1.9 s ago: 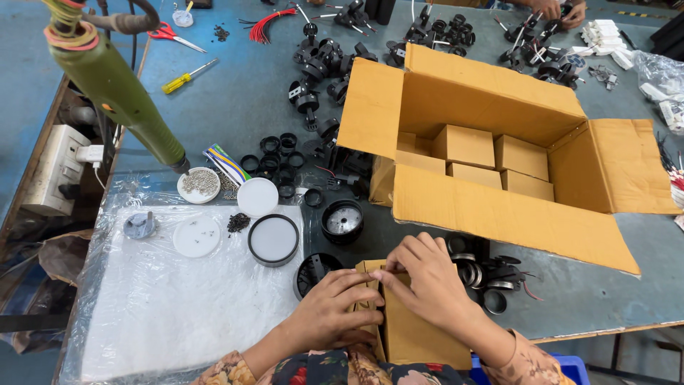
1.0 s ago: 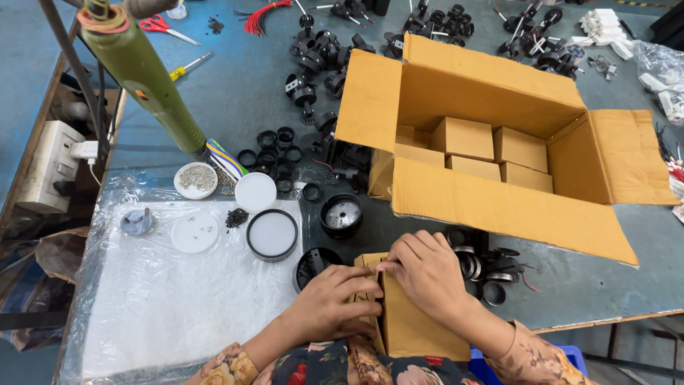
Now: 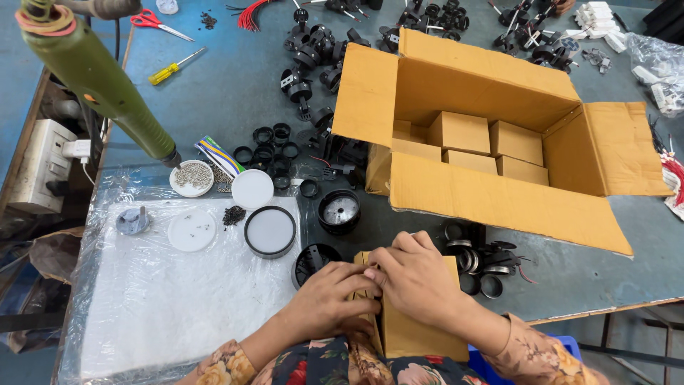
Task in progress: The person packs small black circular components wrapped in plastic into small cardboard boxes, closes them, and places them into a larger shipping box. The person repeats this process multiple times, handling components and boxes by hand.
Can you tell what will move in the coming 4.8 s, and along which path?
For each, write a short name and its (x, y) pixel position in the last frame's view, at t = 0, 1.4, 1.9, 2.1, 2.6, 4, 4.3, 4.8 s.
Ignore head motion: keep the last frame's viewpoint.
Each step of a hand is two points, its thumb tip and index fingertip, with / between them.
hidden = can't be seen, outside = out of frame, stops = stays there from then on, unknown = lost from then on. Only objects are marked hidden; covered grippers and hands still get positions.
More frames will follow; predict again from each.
small cardboard box: (422, 310) (422, 290) (434, 300) (430, 302) (408, 283) (405, 276) (405, 264) (413, 279)
round black component: hidden hidden hidden hidden (405, 282) (403, 274) (400, 268) (425, 277)
clear plastic bag: hidden hidden hidden hidden (405, 282) (403, 274) (400, 268) (425, 277)
left hand: (368, 330)/(375, 308) (381, 327)/(390, 284) (397, 304)/(411, 265) (401, 292)/(412, 258) (354, 206)/(370, 211) (304, 249)/(316, 246) (271, 267)/(281, 260) (311, 281)/(312, 269)
right hand: (367, 271)/(375, 262) (492, 260)/(496, 253) (421, 368)/(422, 327) (423, 356)/(421, 315) (442, 334)/(420, 289) (430, 308)/(403, 256) (427, 288)/(370, 245) (448, 318)/(392, 238)

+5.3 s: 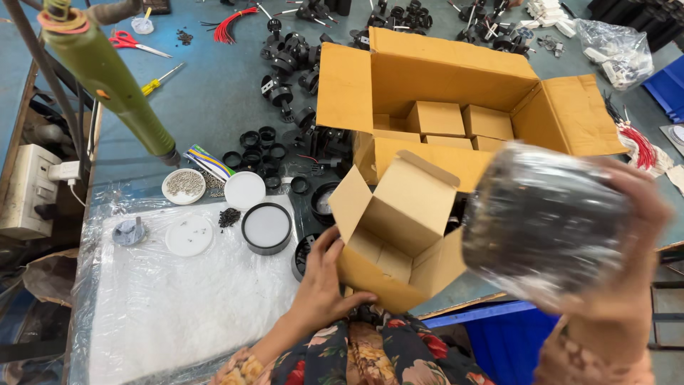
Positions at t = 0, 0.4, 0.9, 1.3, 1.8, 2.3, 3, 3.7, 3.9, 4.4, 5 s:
small cardboard box: (393, 248) (421, 241) (423, 232) stops
round black component: (547, 222) (461, 335) (379, 301) (354, 303) (346, 297) (342, 299) (345, 295) (350, 306) (341, 309) (266, 296) (244, 287)
clear plastic bag: (547, 222) (470, 333) (387, 299) (356, 302) (340, 295) (333, 297) (345, 294) (341, 307) (336, 308) (369, 302) (458, 242)
left hand: (372, 299)/(341, 237) (386, 276)/(358, 230) (351, 299)/(356, 276) (326, 306)/(330, 292) (284, 283)/(284, 276) (291, 282)/(291, 295) (311, 308)/(303, 270) (319, 313)/(317, 316) (313, 307)/(312, 312) (239, 306)/(234, 333) (240, 267)/(235, 261)
right hand: (506, 294)/(562, 183) (504, 306)/(457, 267) (433, 287)/(399, 279) (389, 285)/(364, 284) (387, 286)/(359, 283) (378, 287)/(354, 284) (392, 283)/(365, 277) (390, 296)/(365, 290) (383, 300)/(364, 298) (429, 283)/(416, 280) (502, 263)/(517, 253)

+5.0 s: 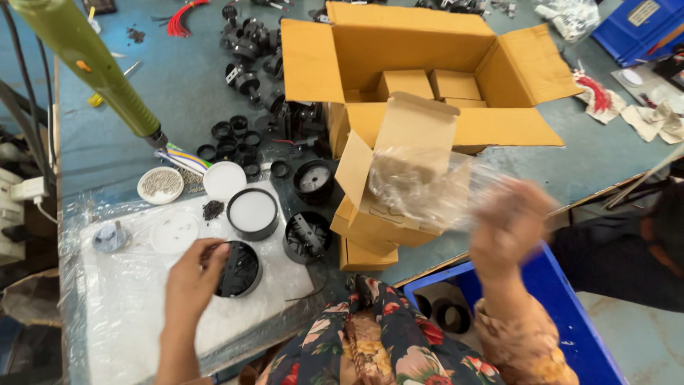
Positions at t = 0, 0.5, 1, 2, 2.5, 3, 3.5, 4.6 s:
small cardboard box: (401, 192) (399, 200) (394, 203) (383, 203) (381, 209) (391, 201) (395, 195) (382, 198)
clear plastic bag: (433, 190) (400, 209) (402, 208) (381, 199) (406, 183) (406, 183) hidden hidden
left hand: (226, 245)/(221, 242) (409, 264)/(402, 215) (398, 252)/(392, 217) (404, 257)/(393, 226) (347, 197)/(322, 162) (398, 240)/(404, 214) (374, 227)/(370, 201) (368, 227)/(371, 214)
right hand: (471, 194)/(483, 183) (411, 226)/(415, 182) (471, 300)/(477, 255) (418, 199)/(419, 181) (413, 203)/(417, 179) (455, 172)/(458, 138) (415, 224)/(421, 218) (383, 232)/(384, 175)

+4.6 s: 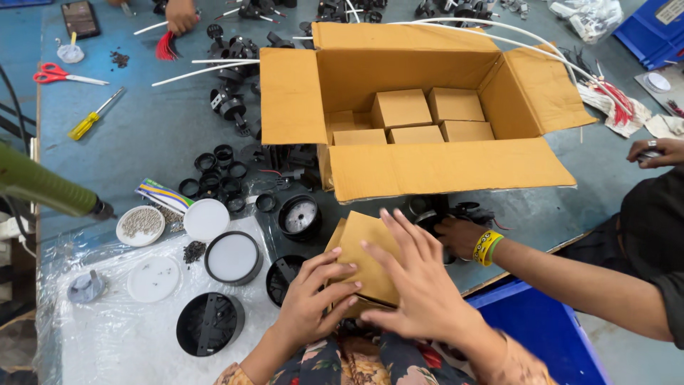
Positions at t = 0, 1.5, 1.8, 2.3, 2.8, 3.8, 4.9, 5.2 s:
small cardboard box: (372, 259) (344, 96) (345, 99) (341, 111) (347, 117) stops
small cardboard box: (359, 138) (359, 138) (359, 138) (359, 138) (354, 144) (471, 131) (413, 294) (413, 294)
left hand: (354, 299)/(356, 286) (375, 166)/(364, 140) stops
right hand: (369, 309)/(370, 246) (325, 96)/(363, 66) (324, 97)/(360, 70) (332, 124)/(353, 95) (382, 166)/(365, 121) (482, 183)/(528, 101) (421, 294)/(435, 256) (434, 135)/(444, 120)

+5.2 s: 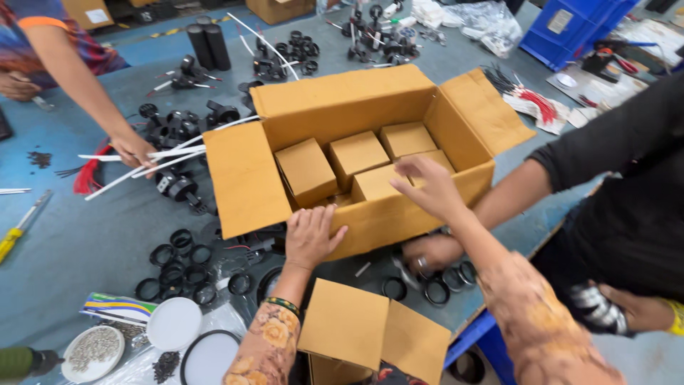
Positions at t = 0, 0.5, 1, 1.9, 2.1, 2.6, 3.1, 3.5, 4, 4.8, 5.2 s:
small cardboard box: (358, 155) (353, 152) (360, 141) (430, 341) (423, 331) (430, 335) stops
small cardboard box: (377, 184) (377, 184) (377, 184) (377, 184) (377, 184) (377, 184) (376, 189) (383, 122) (482, 270) (453, 263) (453, 263)
small cardboard box: (433, 164) (433, 164) (433, 164) (433, 164) (433, 164) (433, 164) (433, 164) (433, 164) (433, 164) (427, 175) (428, 177)
right hand: (394, 185)/(400, 167) (355, 179)/(331, 136) (360, 163)/(344, 113) (391, 367)/(406, 289) (385, 362)/(398, 278) (385, 203)/(360, 161) (391, 218)/(352, 175) (395, 170)/(425, 92) (479, 294)/(487, 228) (428, 179)/(436, 145) (422, 164)/(446, 145)

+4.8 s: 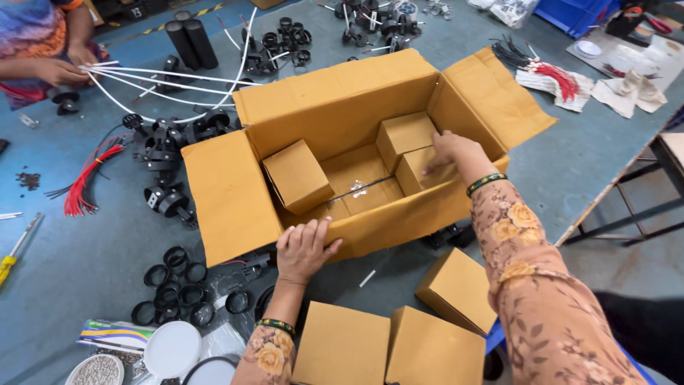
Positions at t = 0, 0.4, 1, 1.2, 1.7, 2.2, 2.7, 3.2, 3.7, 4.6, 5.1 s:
small cardboard box: (342, 345) (342, 345) (342, 345) (342, 345) (342, 345) (342, 345) (342, 345) (342, 345) (342, 345) (342, 345) (317, 357)
small cardboard box: (425, 171) (428, 172) (397, 179) (406, 135) (482, 275) (456, 286) (456, 286) (456, 286) (456, 286) hidden hidden
small cardboard box: (406, 137) (406, 137) (406, 137) (406, 137) (406, 137) (406, 137) (405, 144) (401, 140) (506, 218) (489, 325) (489, 325)
left hand: (338, 237)/(325, 216) (339, 237)/(327, 218) (340, 236)/(327, 217) (340, 238)/(325, 217) (341, 240)/(326, 220) (337, 239)/(323, 218) (338, 241)/(324, 224) (335, 239)/(323, 220) (339, 239)/(325, 216) outside/(280, 383) outside
right hand: (427, 176)/(434, 138) (421, 159)/(446, 135) (395, 179)/(411, 143) (431, 137)/(445, 99) (532, 285)/(514, 273) (471, 199)/(491, 167) (394, 153)/(426, 113) (396, 135)/(424, 117) (527, 272)/(562, 201) outside/(341, 354) outside/(299, 318)

